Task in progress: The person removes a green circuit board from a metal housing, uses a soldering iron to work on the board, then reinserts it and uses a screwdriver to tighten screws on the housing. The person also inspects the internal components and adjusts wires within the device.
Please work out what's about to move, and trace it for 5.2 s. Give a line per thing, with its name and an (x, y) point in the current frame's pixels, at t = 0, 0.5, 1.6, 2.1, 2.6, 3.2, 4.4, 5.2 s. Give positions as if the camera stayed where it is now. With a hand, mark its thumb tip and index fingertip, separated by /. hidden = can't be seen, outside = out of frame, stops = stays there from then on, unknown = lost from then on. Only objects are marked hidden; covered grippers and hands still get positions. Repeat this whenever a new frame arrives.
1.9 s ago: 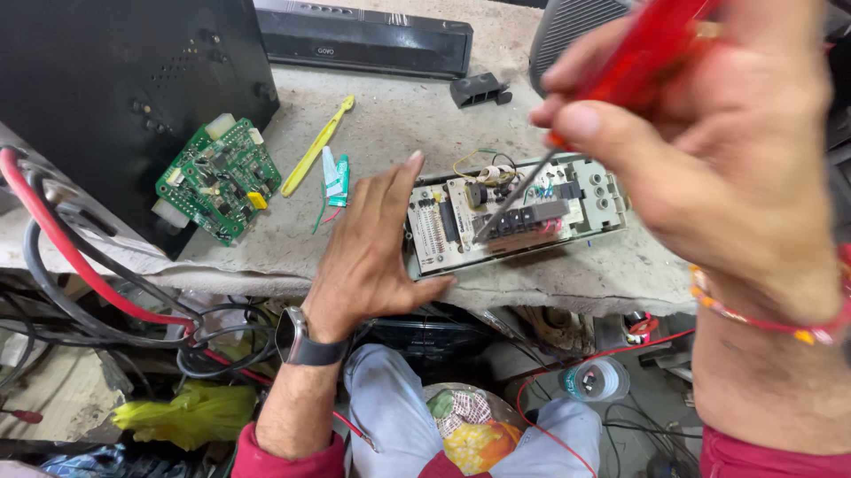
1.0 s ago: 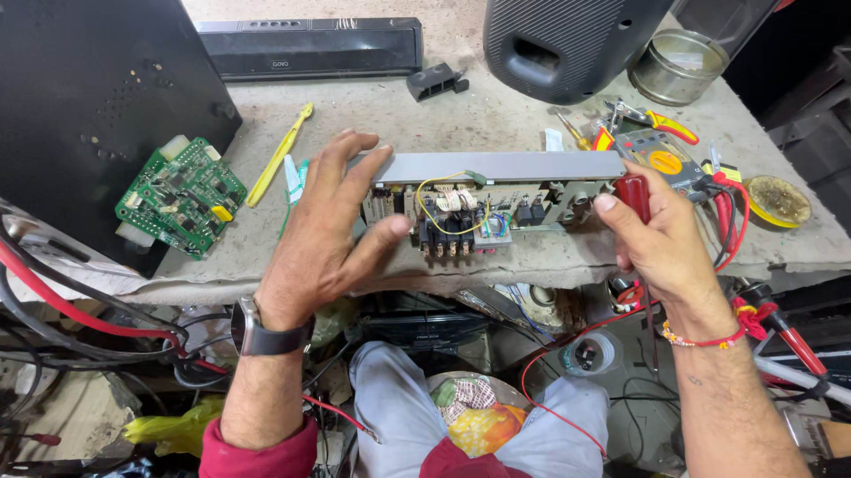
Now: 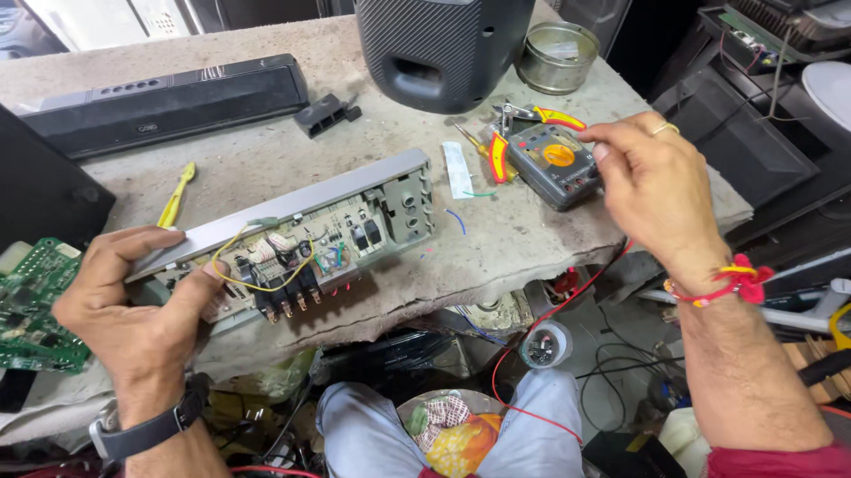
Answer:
grey metal housing with circuit board: (286, 243) (254, 221) (254, 240) (236, 246) (241, 241) (234, 239) (265, 230) (253, 230)
red-handled screwdriver: hidden hidden hidden hidden hidden hidden (274, 60) (62, 102)
thin yellow wire: (246, 284) (246, 284) (155, 274) (160, 271) hidden hidden (213, 249) (216, 245)
left hand: (209, 268)/(176, 250) (185, 241)/(136, 216) (212, 244)/(162, 222) (203, 247)/(150, 227) (202, 239)/(164, 228) (194, 239)/(158, 226) (229, 256)/(224, 241) (218, 252)/(213, 239)
right hand: (591, 147)/(582, 138) (474, 170)/(475, 162) (208, 223)/(198, 218) (201, 224)/(192, 219) (191, 228)/(192, 215) (179, 229)/(214, 212) outside (40, 57)/(6, 33)

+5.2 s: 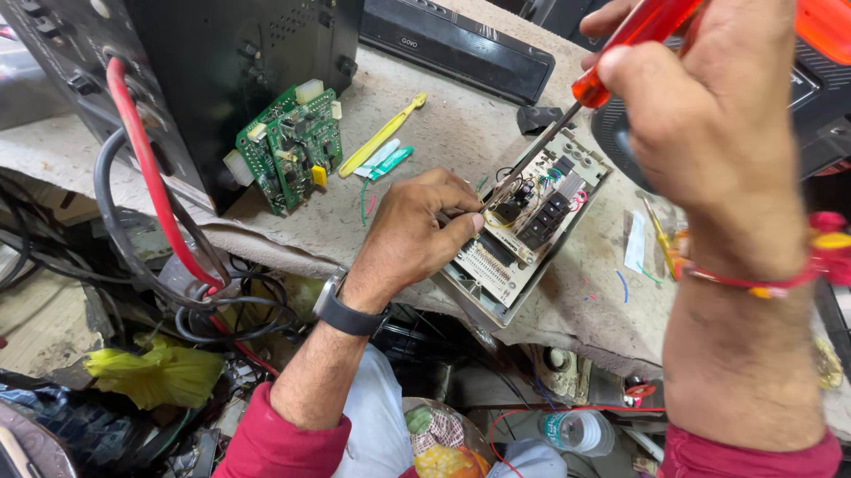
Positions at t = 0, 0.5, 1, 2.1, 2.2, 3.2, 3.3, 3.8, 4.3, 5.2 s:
grey metal housing with circuit board: (524, 223) (534, 230) (539, 224) (537, 255) (561, 254) (558, 234) (556, 231) (560, 229) (555, 219) (540, 215)
red-handled screwdriver: (605, 74) (595, 94) (613, 95) (752, 64) (705, 78) (762, 54) (756, 46) (728, 23) outside (573, 49)
thin yellow wire: (497, 219) (502, 229) (505, 225) (554, 246) (578, 280) stops
left hand: (478, 221)/(480, 206) (479, 224)/(483, 212) (480, 223)/(486, 210) (494, 242)/(495, 226) (529, 264)/(514, 222) (501, 300)/(503, 175) (498, 298)/(506, 175) (510, 279)/(531, 146) (503, 283)/(515, 140) (474, 285)/(468, 137)
right hand: (650, 41)/(639, 6) (605, 39)/(616, 42) (652, 50)/(643, 50) (612, 72)/outside (587, 76)/outside (624, 17)/outside outside outside outside outside/(545, 14)

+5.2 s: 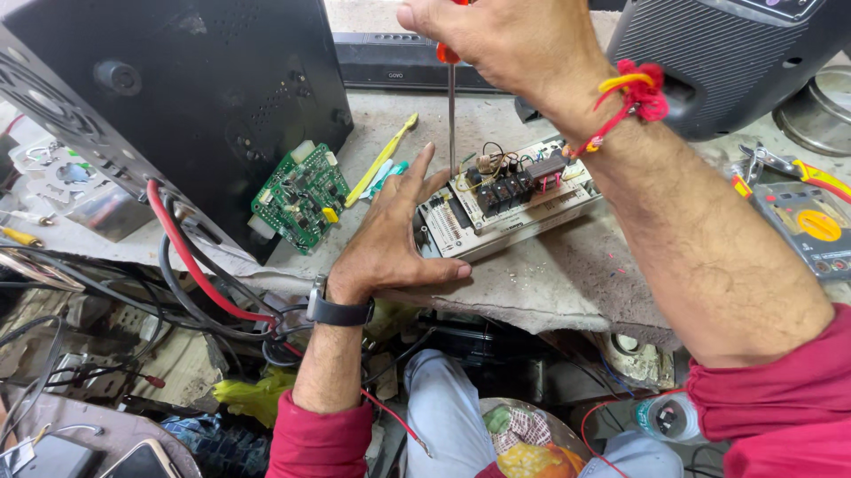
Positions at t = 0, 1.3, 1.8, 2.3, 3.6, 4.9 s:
grey metal housing with circuit board: (512, 197) (576, 225) (584, 228) (577, 232) (595, 247) (591, 246)
red-handled screwdriver: (451, 50) outside (718, 256) (723, 254) (737, 291) (737, 291)
thin yellow wire: (543, 252) (543, 252) (543, 252) (543, 252) (595, 287) (598, 359)
left hand: (466, 276)/(426, 144) (472, 278)/(498, 217) (498, 281)/(510, 234) (472, 252)/(458, 216) (566, 308)/(581, 276) (590, 410)/(565, 339)
right hand: (407, 10)/(436, 24) outside (710, 261)/(745, 272) (718, 258)/(761, 241) (720, 274)/(758, 190) (697, 282)/(750, 227)

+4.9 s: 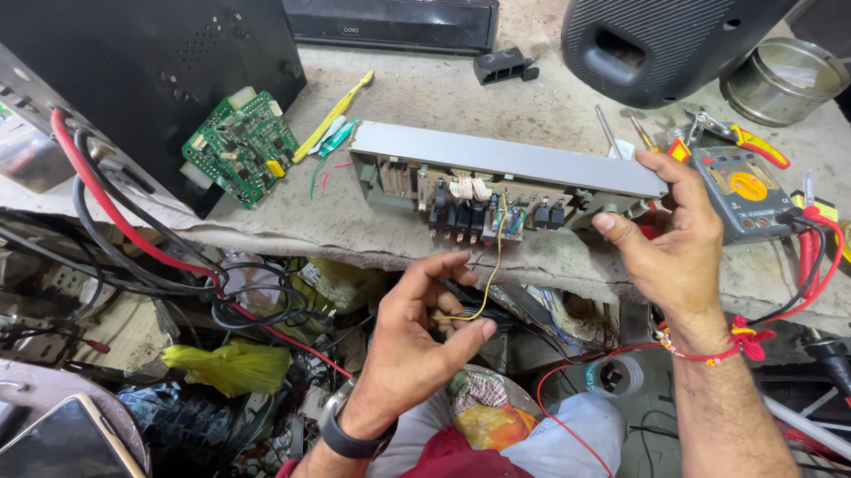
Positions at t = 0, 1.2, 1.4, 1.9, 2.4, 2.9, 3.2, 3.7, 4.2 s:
grey metal housing with circuit board: (505, 183) (524, 147) (525, 141) (526, 146) (515, 163) (560, 160) (468, 84) (399, 137) (486, 181)
thin yellow wire: (492, 276) (440, 195) (451, 197) (445, 212) (442, 251) stops
left hand: (486, 327)/(469, 263) (399, 243)/(389, 210) (424, 253)/(410, 217) (437, 268)/(419, 228) (445, 296)/(410, 240) (565, 229)/(516, 41) (441, 145)/outside (297, 203)/(254, 142) (388, 225)/(347, 167)
right hand: (597, 214)/(642, 159) (588, 215)/(658, 174) (589, 211)/(650, 168) (589, 216)/(668, 166) (583, 232)/(644, 188) (635, 172)/(581, 97) (584, 124)/outside (502, 124)/(504, 60) (593, 166)/(603, 119)

